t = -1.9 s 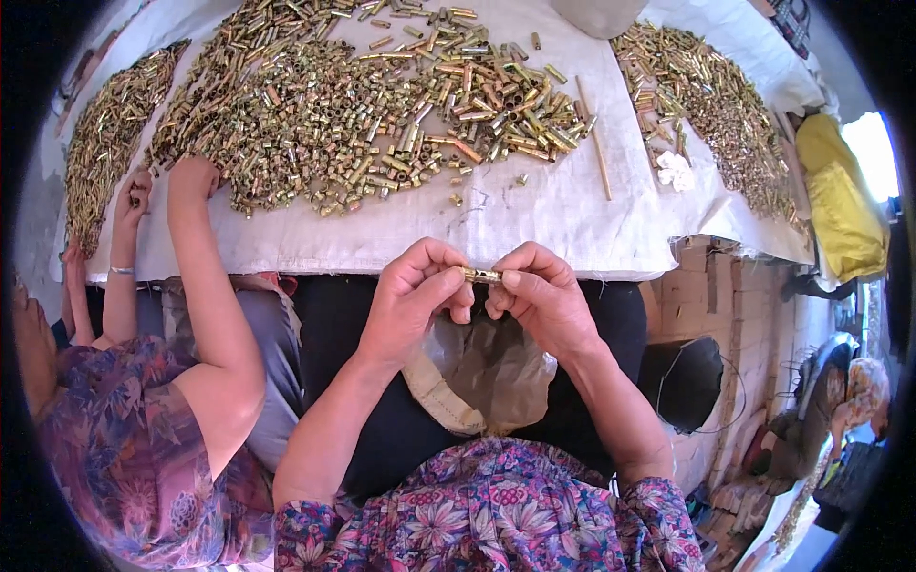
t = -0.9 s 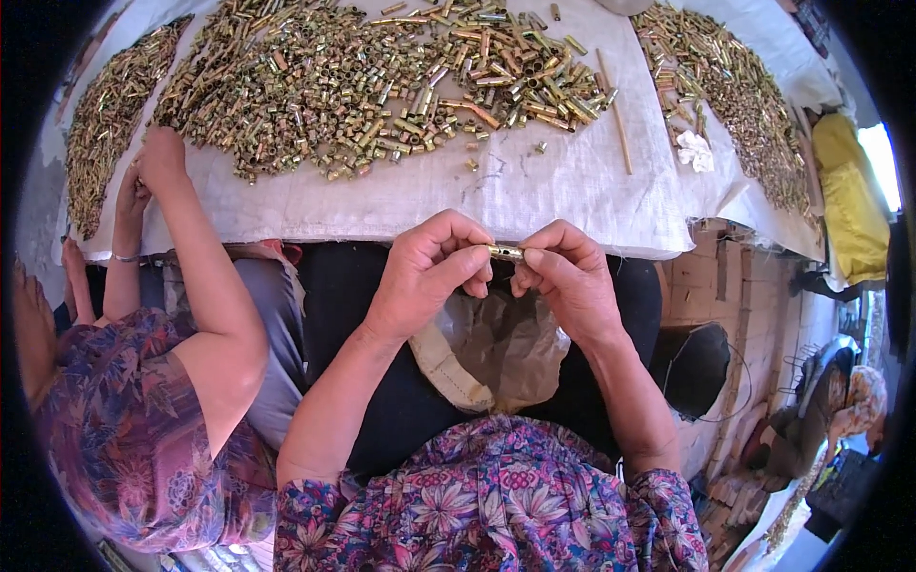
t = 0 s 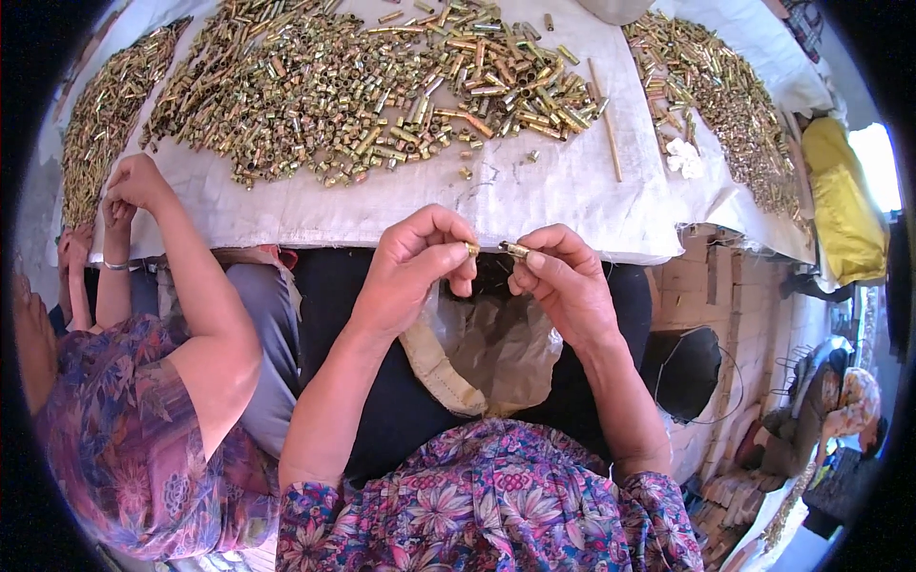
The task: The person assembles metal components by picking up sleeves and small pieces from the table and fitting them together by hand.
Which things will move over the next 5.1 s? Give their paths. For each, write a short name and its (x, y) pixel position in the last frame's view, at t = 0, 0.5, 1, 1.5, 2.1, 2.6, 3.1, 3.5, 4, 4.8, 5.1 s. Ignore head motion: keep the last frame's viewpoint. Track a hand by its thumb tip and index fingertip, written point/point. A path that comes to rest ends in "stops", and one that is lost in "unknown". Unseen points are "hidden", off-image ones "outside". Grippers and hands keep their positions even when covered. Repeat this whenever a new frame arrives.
brass metal sleeve: (515, 250) (506, 256) (499, 257) (496, 257) (501, 260) (500, 259) (501, 260) (508, 301) (496, 289) hidden hidden
small brass insert: (472, 249) (483, 255) (481, 259) (481, 266) (486, 254) (487, 250) (490, 252) (497, 299) hidden hidden hidden
left hand: (461, 243)/(471, 241) (471, 251)/(481, 249) (469, 247)/(480, 252) (467, 254)/(478, 258) (476, 244)/(484, 245) (475, 240)/(481, 246) (479, 241)/(481, 250) (492, 291)/(504, 287) (450, 277)/(447, 270) (345, 183)/(337, 174) (353, 180)/(347, 170)
right hand: (533, 255)/(524, 244) (523, 257)/(512, 248) (517, 268)/(513, 255) (515, 275)/(510, 254) (518, 276)/(512, 264) (516, 273)/(515, 261) (516, 271)/(514, 261) (519, 306)/(516, 299) (514, 294)/(511, 285) (427, 128)/(420, 120) (420, 140)/(413, 133)

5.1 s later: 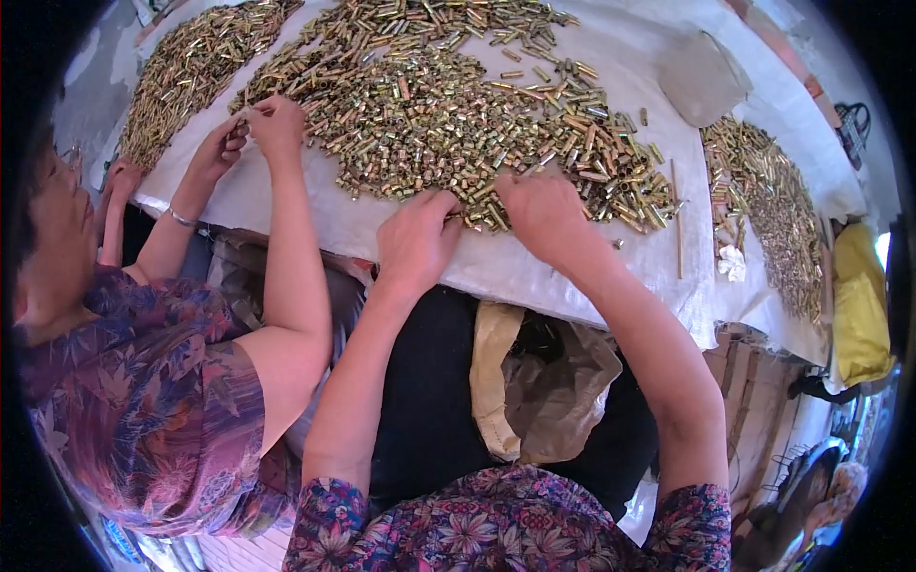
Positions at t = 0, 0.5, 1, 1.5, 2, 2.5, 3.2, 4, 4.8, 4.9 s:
brass metal sleeve: hidden (564, 232) (565, 301) (562, 311) (556, 323) (559, 373) hidden hidden hidden hidden
small brass insert: hidden (471, 227) (525, 287) (546, 311) (544, 321) (545, 376) hidden hidden hidden hidden
brass metal sleeve: hidden hidden hidden hidden hidden hidden hidden (521, 254) (530, 313) (529, 316)
small brass insert: hidden hidden hidden hidden hidden hidden hidden (463, 247) (513, 310) (511, 312)
left hand: (456, 222)/(452, 210) (467, 227)/(461, 221) (528, 300)/(531, 285) (539, 310)/(546, 303) (536, 316)/(538, 315) (545, 378)/(544, 363) (444, 227)/(449, 210) (456, 252)/(468, 242) (507, 308)/(509, 303) (507, 314)/(507, 306)
right hand: (522, 202)/(516, 194) (573, 247)/(565, 213) (581, 291)/(575, 278) (584, 306)/(581, 304) (574, 328)/(575, 322) (573, 371)/(573, 369) (543, 263)/(548, 249) (541, 262)/(538, 260) (553, 317)/(548, 312) (551, 322)/(546, 317)

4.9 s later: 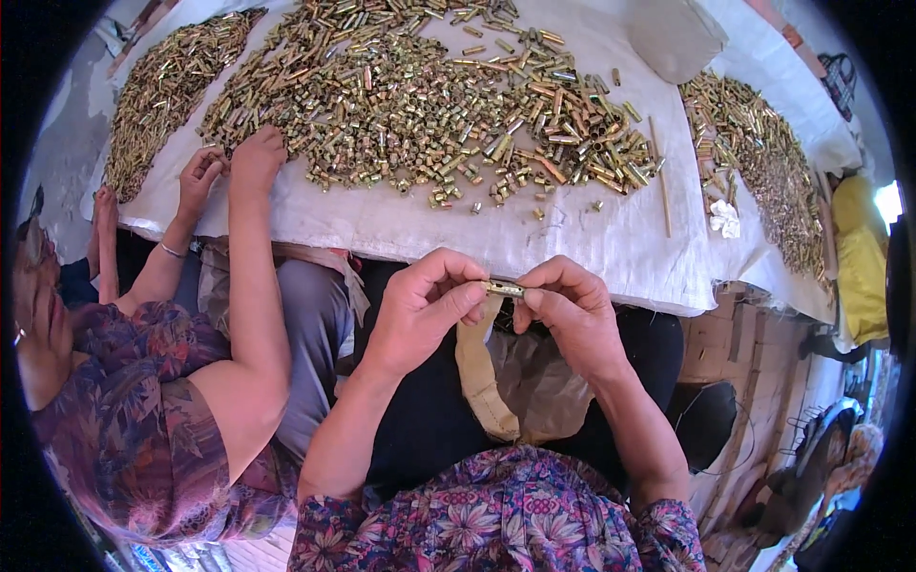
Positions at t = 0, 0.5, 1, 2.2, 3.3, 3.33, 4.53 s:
brass metal sleeve: (505, 289) (518, 365) (522, 367) hidden hidden hidden hidden
small brass insert: (485, 286) (504, 367) hidden hidden hidden hidden hidden
brass metal sleeve: hidden hidden hidden (494, 255) (517, 276) (517, 277) hidden
small brass insert: hidden hidden hidden (476, 258) (501, 279) (501, 280) hidden
left hand: (480, 289)/(480, 281) (503, 372)/(516, 355) (502, 368)/(514, 350) (470, 259)/(475, 252) (495, 281)/(496, 276) (495, 282)/(497, 276) (531, 322)/(535, 315)
right hand: (530, 294)/(524, 289) (536, 356)/(534, 355) (542, 364)/(533, 358) (516, 261)/(513, 253) (540, 263)/(533, 267) (540, 264)/(532, 269) (549, 287)/(540, 300)

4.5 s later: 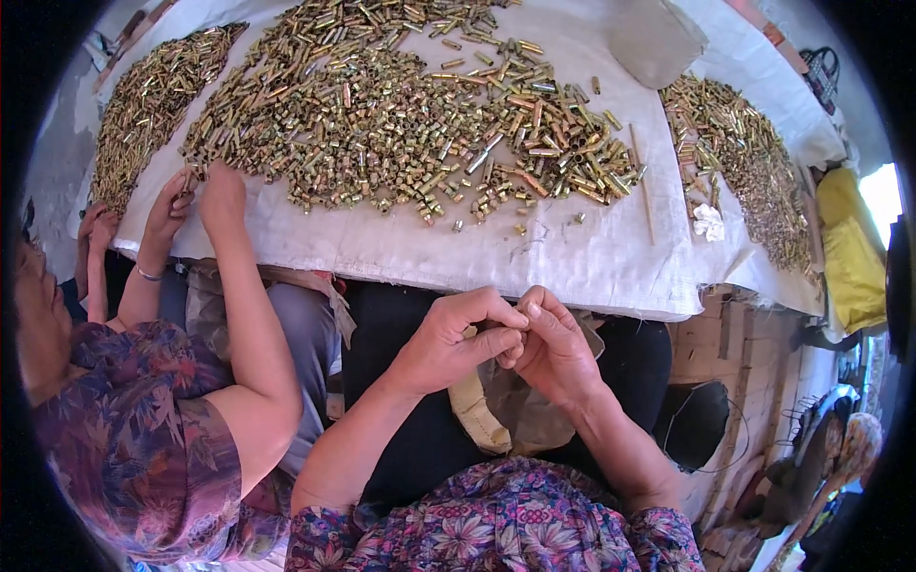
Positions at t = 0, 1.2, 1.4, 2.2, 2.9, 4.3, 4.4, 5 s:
brass metal sleeve: hidden (489, 162) (506, 200) (500, 316) hidden hidden hidden hidden
small brass insert: hidden (455, 222) (457, 245) (486, 320) hidden hidden hidden hidden
brass metal sleeve: hidden hidden hidden hidden hidden (505, 279) (505, 280) (517, 361)
small brass insert: hidden hidden hidden hidden hidden (490, 275) (490, 276) (509, 366)
left hand: (517, 338)/(521, 330) (454, 230)/(449, 220) (451, 251)/(448, 247) (479, 320)/(479, 308) (459, 240)/(465, 219) (478, 274)/(482, 268) (478, 275)/(482, 270) (502, 376)/(504, 354)
right hand: (534, 301)/(525, 315) (490, 172)/(499, 160) (521, 190)/(519, 181) (519, 304)/(515, 304) (551, 296)/(550, 292) (515, 287)/(513, 283) (514, 288)/(512, 285) (525, 365)/(520, 361)

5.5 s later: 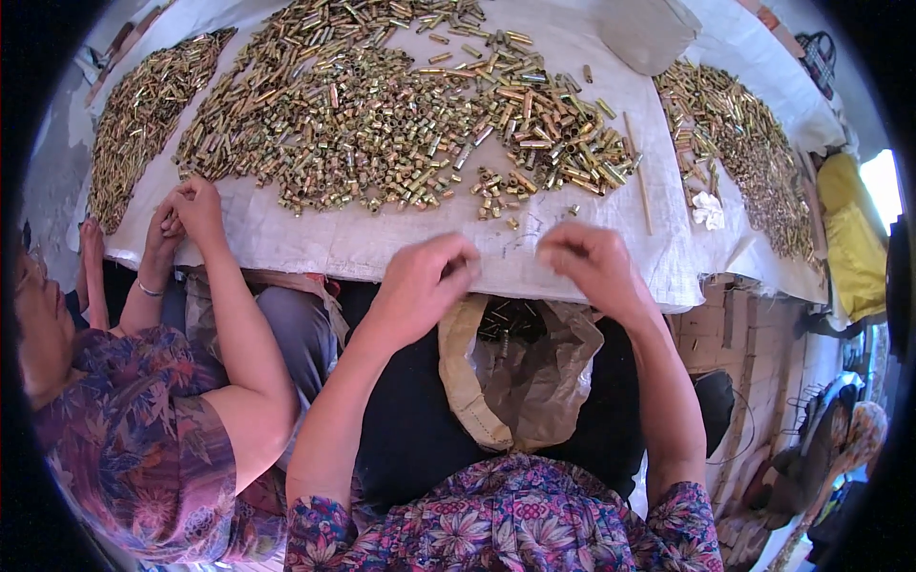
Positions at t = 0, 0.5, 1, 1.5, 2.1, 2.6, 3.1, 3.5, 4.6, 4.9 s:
copper-tinted metal sleeve: (522, 182) (525, 179) (517, 251) (505, 281) (513, 339) hidden hidden hidden hidden hidden
small brass insert: hidden hidden (483, 253) (485, 278) (499, 345) hidden hidden hidden hidden hidden
silvery metal sleeve: (461, 157) (461, 157) (461, 157) (461, 157) (461, 157) (461, 157) (462, 154) (471, 179) (503, 280) (486, 280)
small brass insert: hidden hidden hidden hidden hidden hidden hidden (438, 237) (470, 278) (469, 281)
left hand: (474, 276)/(470, 260) (488, 219)/(480, 204) (478, 255)/(484, 249) (481, 279)/(485, 274) (501, 358)/(498, 337) (472, 205)/(478, 188) (478, 217)/(473, 205) (437, 244)/(428, 238) (458, 273)/(458, 269) (463, 283)/(461, 275)
right hand: (539, 269)/(538, 262) (535, 191)/(538, 177) (535, 257)/(530, 251) (528, 284)/(518, 280) (528, 338)/(517, 335) (549, 251)/(549, 254) (478, 154)/(469, 145) (473, 169)/(478, 164) (506, 271)/(505, 267) (505, 260)/(508, 275)

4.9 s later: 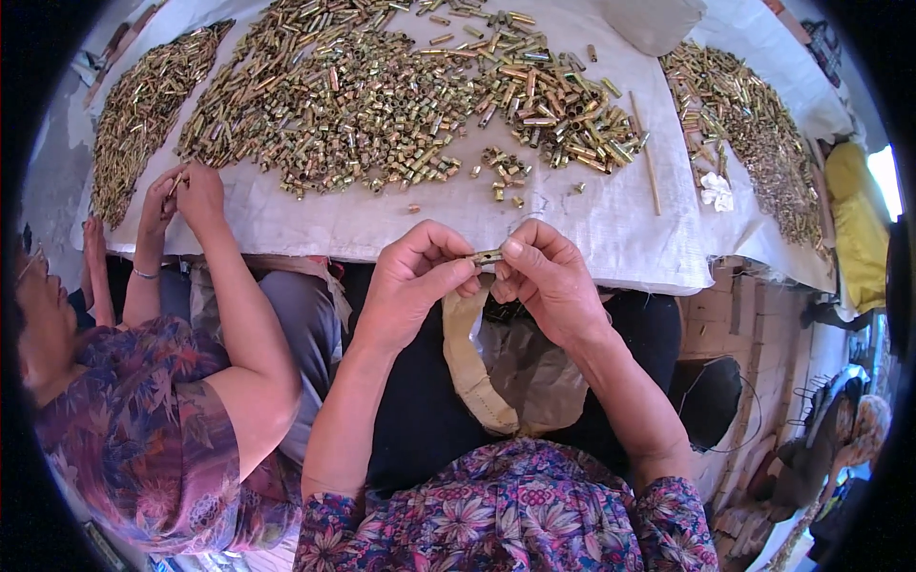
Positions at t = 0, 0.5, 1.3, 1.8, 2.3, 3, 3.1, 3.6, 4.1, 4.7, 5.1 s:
silvery metal sleeve: (488, 257) (493, 319) hidden hidden hidden hidden hidden hidden hidden hidden hidden
small brass insert: (472, 260) (487, 326) hidden hidden hidden hidden hidden hidden hidden hidden hidden
silvery metal sleeve: hidden hidden (486, 121) (492, 149) (487, 265) (492, 338) (496, 346) hidden hidden hidden hidden
small brass insert: hidden hidden (415, 205) (405, 226) (472, 267) (487, 340) (488, 349) hidden hidden hidden hidden
brass metal sleeve: hidden hidden hidden hidden hidden hidden hidden hidden hidden (509, 213) (487, 247)
small brass insert: hidden hidden hidden hidden hidden hidden hidden hidden hidden (431, 226) (465, 250)
left hand: (466, 263)/(464, 254) (486, 332)/(483, 309) (419, 214)/(410, 205) (406, 228)/(398, 223) (466, 268)/(466, 260) (482, 352)/(482, 327) (484, 362)/(483, 334) (408, 213)/(398, 202) (410, 192)/(398, 186) (427, 230)/(431, 226) (456, 248)/(461, 243)
right hand: (509, 239)/(512, 254) (504, 301)/(511, 303) (501, 119)/(492, 113) (496, 164)/(496, 150) (500, 262)/(490, 253) (503, 328)/(501, 326) (503, 338)/(504, 337) (552, 258)/(553, 251) (547, 126)/(550, 116) (519, 213)/(503, 189) (512, 238)/(514, 239)

